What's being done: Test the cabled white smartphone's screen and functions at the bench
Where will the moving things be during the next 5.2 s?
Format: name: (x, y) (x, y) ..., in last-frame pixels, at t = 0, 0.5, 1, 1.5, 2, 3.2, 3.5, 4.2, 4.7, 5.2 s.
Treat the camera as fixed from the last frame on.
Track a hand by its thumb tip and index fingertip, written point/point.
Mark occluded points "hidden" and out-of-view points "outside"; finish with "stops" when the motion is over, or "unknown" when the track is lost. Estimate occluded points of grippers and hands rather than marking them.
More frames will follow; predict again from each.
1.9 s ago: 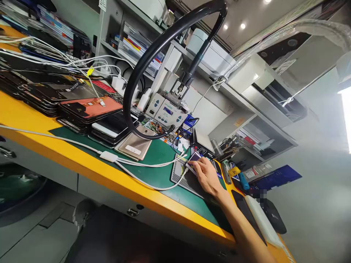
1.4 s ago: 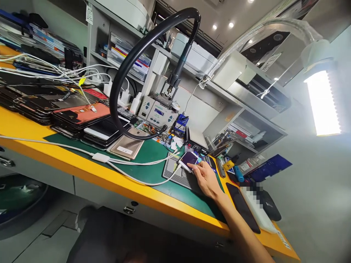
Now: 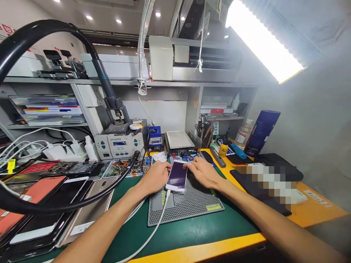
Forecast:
left hand: (167, 168)/(173, 168) (165, 169)/(172, 166) (165, 168)/(171, 164) (166, 168)/(172, 164) (167, 168)/(172, 162) (166, 169)/(172, 161) (166, 170)/(172, 161) (165, 170)/(171, 162) (165, 170)/(170, 163) (164, 170)/(168, 161)
right hand: (189, 163)/(186, 170) (179, 160)/(181, 168) (177, 164)/(179, 171) (183, 172)/(187, 182) (188, 164)/(191, 172) (184, 161)/(187, 170) (182, 160)/(185, 170) (186, 162)/(190, 171) (183, 178)/(190, 179) (186, 167)/(185, 171)

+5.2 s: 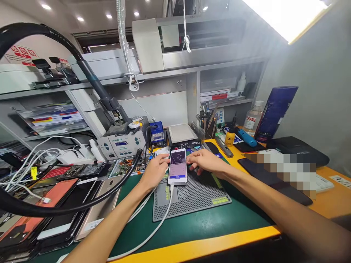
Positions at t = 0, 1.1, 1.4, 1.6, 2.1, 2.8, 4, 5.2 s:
white smartphone with charging cable: (178, 166) (174, 164) (172, 164) (174, 168) (176, 168) (175, 166) (176, 170) (177, 175)
left hand: (166, 166)/(170, 156) (167, 168)/(180, 159) (167, 167)/(178, 161) (169, 168)/(181, 164) (170, 164)/(181, 159) (168, 155)/(183, 160) (169, 157)/(187, 165) (135, 151)/(133, 158)
right hand: (188, 161)/(187, 165) (186, 171)/(175, 156) (187, 158)/(186, 156) (187, 156)/(191, 158) (187, 150)/(179, 160) (194, 147)/(180, 156) (184, 177)/(175, 164) (186, 165)/(174, 166)

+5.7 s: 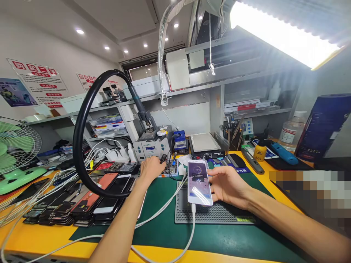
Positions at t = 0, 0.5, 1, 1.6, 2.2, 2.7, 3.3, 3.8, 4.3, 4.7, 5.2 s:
white smartphone with charging cable: (199, 183) (199, 182) (199, 183) (197, 179) (205, 167) (207, 167) (211, 162) (208, 165) (203, 169) stops
left hand: (164, 163)/(159, 169) (163, 164)/(158, 171) (163, 163)/(159, 170) (162, 157)/(160, 159) (157, 161)/(158, 162) (137, 241)/(141, 228) (161, 223)/(159, 217) (200, 178)/(203, 168) (192, 172)/(202, 168) (192, 172)/(201, 171) (192, 170)/(208, 171)
right hand: (208, 174)/(197, 174) (208, 174)/(198, 175) (209, 174)/(199, 174) (208, 172)/(198, 173) (215, 160)/(206, 160) (215, 158)/(203, 160) (218, 155)/(209, 158) (214, 156)/(203, 160) (210, 171)/(199, 163) (209, 180)/(199, 167) (203, 170)/(200, 166)

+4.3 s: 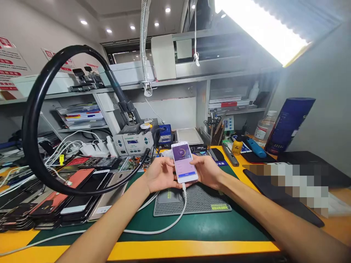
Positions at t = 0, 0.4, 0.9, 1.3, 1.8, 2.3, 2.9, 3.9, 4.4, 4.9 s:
left hand: (173, 166)/(183, 162) (172, 166)/(182, 164) (173, 164)/(188, 164) (175, 164)/(189, 165) (176, 163)/(190, 166) (176, 164)/(190, 167) (179, 166)/(192, 165) (179, 166)/(192, 168) (182, 167)/(190, 169) (183, 168)/(190, 168)
right hand: (190, 164)/(180, 157) (189, 173)/(180, 160) (184, 164)/(182, 159) (186, 159)/(181, 160) (188, 155)/(178, 160) (188, 154)/(177, 159) (186, 163)/(179, 159) (188, 155)/(178, 162) (188, 157)/(178, 165) (187, 158)/(178, 166)

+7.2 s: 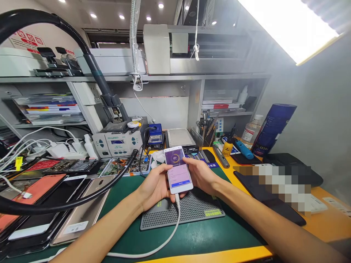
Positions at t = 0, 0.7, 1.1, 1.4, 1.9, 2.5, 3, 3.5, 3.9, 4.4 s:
left hand: (174, 166)/(186, 171) (174, 166)/(186, 172) (175, 167)/(185, 174) (176, 167)/(187, 174) (176, 168)/(186, 172) (176, 168)/(185, 171) (176, 168)/(186, 172) (174, 168)/(185, 169) (174, 169)/(186, 171) (169, 158)/(184, 167)

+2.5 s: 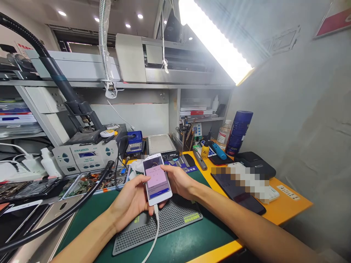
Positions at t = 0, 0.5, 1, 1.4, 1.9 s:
left hand: (153, 177)/(164, 179) (153, 177)/(165, 179) (151, 177)/(164, 177) (151, 178)/(165, 178) (146, 168)/(163, 174)

